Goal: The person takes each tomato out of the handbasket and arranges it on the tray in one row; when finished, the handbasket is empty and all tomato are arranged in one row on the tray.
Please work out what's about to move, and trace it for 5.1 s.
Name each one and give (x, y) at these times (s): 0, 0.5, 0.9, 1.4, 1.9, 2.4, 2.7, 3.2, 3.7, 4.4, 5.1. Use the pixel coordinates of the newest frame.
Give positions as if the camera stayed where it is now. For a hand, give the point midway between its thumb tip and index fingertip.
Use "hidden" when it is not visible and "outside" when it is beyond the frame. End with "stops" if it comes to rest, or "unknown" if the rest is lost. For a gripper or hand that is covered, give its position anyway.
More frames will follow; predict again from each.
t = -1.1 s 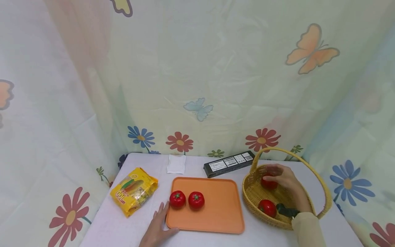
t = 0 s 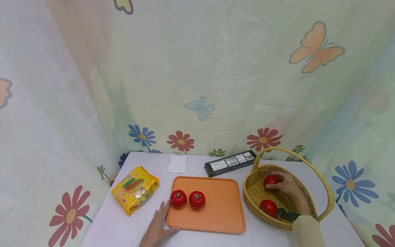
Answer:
red tomato: (272, 182) (272, 182) (272, 180) (271, 178) (266, 176) (256, 178) (247, 180) (232, 185) (226, 190) (220, 197) (217, 199)
right hand: (277, 179) (277, 179) (277, 176) (275, 173) (271, 171) (262, 174) (253, 176) (238, 181) (232, 188) (224, 195) (221, 201)

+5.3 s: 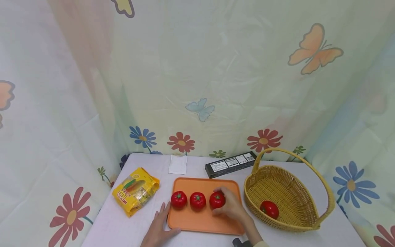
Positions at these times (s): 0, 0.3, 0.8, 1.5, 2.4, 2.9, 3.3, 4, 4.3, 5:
right hand: (221, 202) (219, 202) (218, 202) (218, 201) (219, 201) (219, 200) (221, 198) (242, 197) (251, 192) (266, 182)

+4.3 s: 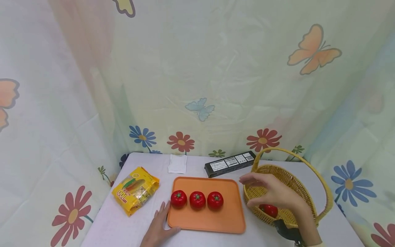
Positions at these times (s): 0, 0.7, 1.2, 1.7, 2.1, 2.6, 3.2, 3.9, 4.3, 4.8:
right hand: (250, 191) (265, 181) (267, 186) (269, 194) (271, 198) (274, 186) (273, 197) (273, 201) (272, 199) (271, 197)

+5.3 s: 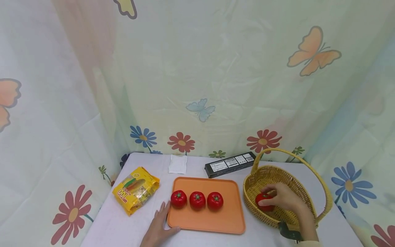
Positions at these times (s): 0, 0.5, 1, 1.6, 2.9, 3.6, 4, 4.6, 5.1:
red tomato: (265, 202) (263, 199) (254, 189) (244, 185) (233, 193) (232, 198) (232, 200) stops
right hand: (268, 197) (266, 195) (259, 187) (249, 183) (239, 189) (238, 194) (241, 196) (243, 198) (243, 199)

